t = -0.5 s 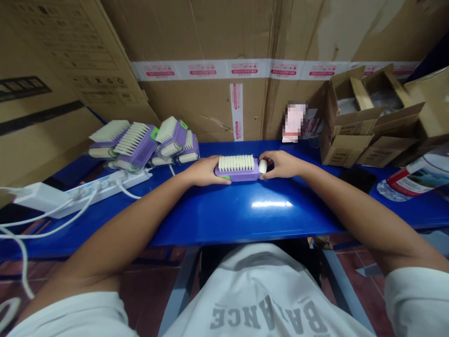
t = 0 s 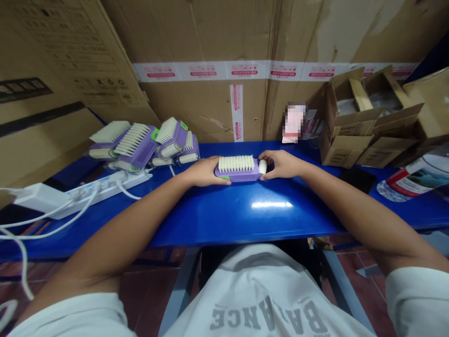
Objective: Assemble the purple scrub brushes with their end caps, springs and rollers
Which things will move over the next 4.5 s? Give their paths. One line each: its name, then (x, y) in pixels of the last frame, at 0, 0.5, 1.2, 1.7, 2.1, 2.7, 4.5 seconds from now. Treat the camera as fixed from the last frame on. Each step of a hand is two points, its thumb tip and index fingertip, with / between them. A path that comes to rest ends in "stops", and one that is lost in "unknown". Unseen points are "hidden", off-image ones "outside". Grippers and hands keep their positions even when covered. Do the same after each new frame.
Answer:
right hand: (260, 181)/(256, 161) (260, 180)/(256, 162) (260, 181)/(256, 164) (260, 181)/(255, 159) (260, 180)/(254, 157) (259, 180)/(252, 156) (259, 170)/(254, 156)

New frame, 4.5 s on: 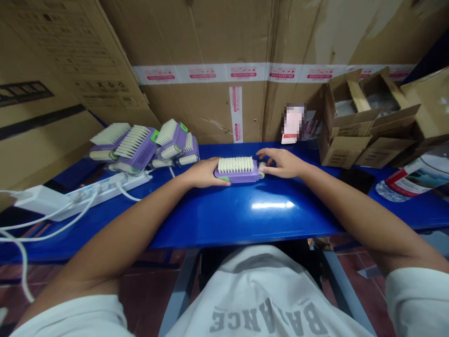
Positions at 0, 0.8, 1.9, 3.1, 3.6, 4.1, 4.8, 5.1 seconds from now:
right hand: (258, 172)/(254, 157) (258, 168)/(255, 156) (263, 182)/(252, 160) (257, 181)/(257, 166) stops

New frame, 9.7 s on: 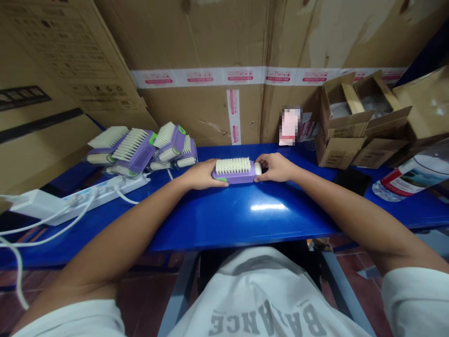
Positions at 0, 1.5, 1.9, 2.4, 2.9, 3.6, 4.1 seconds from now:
right hand: (255, 181)/(254, 167) (255, 181)/(249, 160) (255, 181)/(249, 159) (255, 181)/(250, 159) (256, 180)/(249, 158) (257, 180)/(250, 157) (256, 170)/(251, 157)

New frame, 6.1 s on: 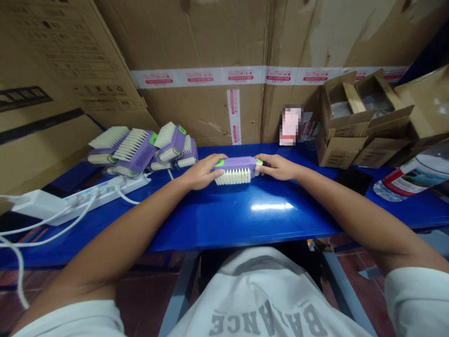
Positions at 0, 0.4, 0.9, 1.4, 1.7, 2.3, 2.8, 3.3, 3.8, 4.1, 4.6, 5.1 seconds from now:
left hand: (226, 172)/(228, 159) (227, 171)/(226, 163) (226, 173)/(227, 158) (221, 183)/(231, 161) stops
right hand: (253, 170)/(250, 166) (253, 167)/(249, 166) (256, 169)/(251, 161) (258, 177)/(250, 160) (258, 178)/(250, 160) (258, 179)/(249, 161) (257, 179)/(249, 161) (258, 179)/(250, 161) (261, 163)/(251, 157) (260, 164)/(251, 158) (259, 172)/(251, 160) (257, 173)/(250, 161)

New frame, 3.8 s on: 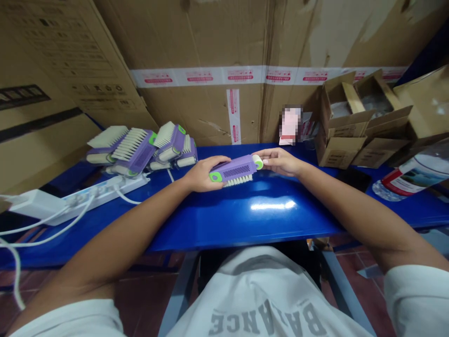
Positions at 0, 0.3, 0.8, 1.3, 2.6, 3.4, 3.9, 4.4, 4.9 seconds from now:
right hand: (261, 163)/(251, 157) (260, 164)/(251, 158) (259, 172)/(251, 160) (257, 173)/(250, 161) stops

